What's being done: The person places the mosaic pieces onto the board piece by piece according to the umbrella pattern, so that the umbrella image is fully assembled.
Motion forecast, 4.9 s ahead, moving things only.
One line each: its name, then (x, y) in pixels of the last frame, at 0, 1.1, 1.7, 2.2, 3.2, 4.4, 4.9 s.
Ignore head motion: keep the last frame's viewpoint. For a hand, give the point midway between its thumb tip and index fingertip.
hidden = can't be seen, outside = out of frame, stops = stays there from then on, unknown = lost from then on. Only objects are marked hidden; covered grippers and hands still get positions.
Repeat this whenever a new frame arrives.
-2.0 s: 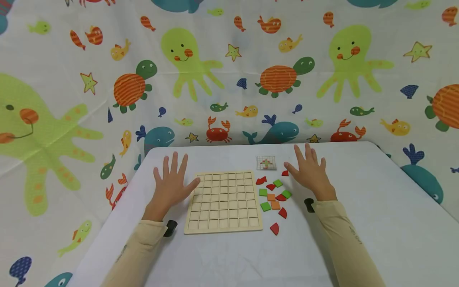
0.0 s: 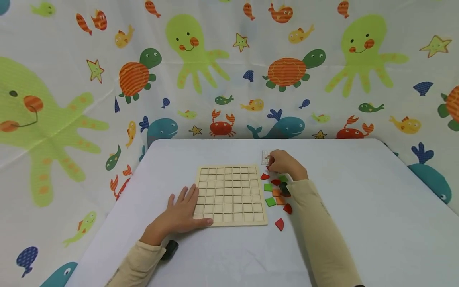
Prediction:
red triangle tile: (268, 167) (229, 173) (229, 176) stops
red quarter-circle tile: (291, 169) (291, 169) (291, 169) (291, 169) (291, 169) (290, 170) (275, 159)
right hand: (265, 167) (227, 172) (225, 175) (224, 175) (267, 151) (288, 168) (273, 156)

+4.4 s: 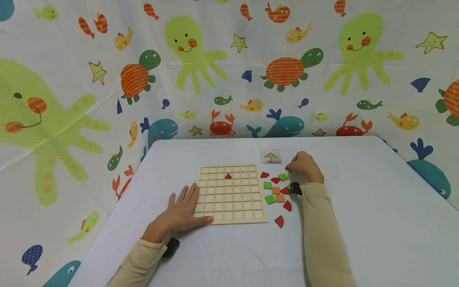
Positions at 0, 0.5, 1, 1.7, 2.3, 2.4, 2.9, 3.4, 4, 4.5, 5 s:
red quarter-circle tile: (289, 168) (273, 157) (244, 159) (222, 177) (220, 184) stops
right hand: (287, 167) (272, 155) (240, 157) (218, 176) (216, 182) (216, 182) (220, 171) (242, 157) (270, 159) (278, 171) (277, 177)

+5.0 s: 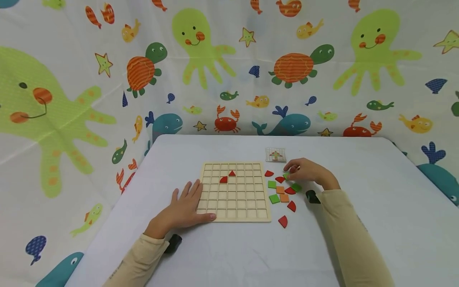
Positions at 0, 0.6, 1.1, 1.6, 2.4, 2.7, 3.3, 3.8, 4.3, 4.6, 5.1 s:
green square tile: (287, 175) (288, 178) (289, 176) (281, 168) (253, 165) (243, 166) (231, 171) (231, 176) stops
right hand: (282, 176) (285, 179) (285, 176) (277, 167) (250, 163) (240, 165) (228, 171) (227, 175) (227, 176) (226, 176) (232, 169)

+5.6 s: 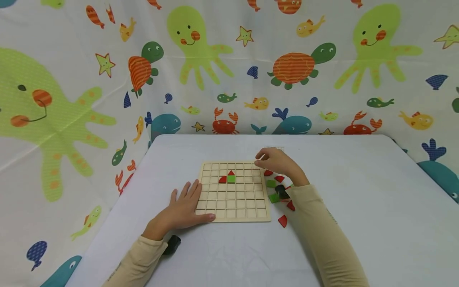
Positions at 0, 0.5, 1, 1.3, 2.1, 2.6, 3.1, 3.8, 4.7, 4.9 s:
red quarter-circle tile: (268, 173) (268, 173) (268, 173) (269, 173) (268, 171) (266, 169) (255, 165) (242, 175) (239, 182) (239, 182)
right hand: (251, 162) (264, 168) (264, 174) (264, 175) (264, 170) (262, 167) (251, 164) (237, 174) (235, 180) (235, 181)

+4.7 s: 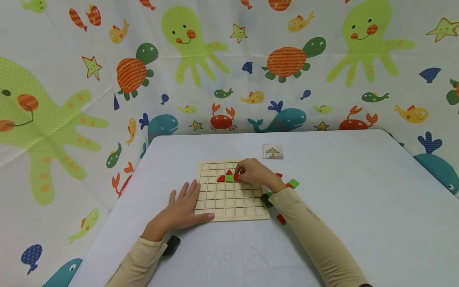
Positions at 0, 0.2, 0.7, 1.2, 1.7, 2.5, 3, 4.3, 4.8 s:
right hand: (233, 176) (233, 177) (233, 178) (234, 177) (234, 176) (236, 175) (247, 166) (275, 180) (275, 177)

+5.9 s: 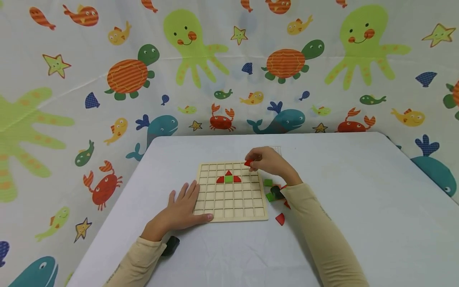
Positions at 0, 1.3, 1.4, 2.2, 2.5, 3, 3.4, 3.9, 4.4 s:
red quarter-circle tile: (248, 163) (209, 185) stops
right hand: (244, 163) (206, 185) (205, 185) (205, 187) (205, 187) (206, 187) (207, 180) (226, 169) (254, 175)

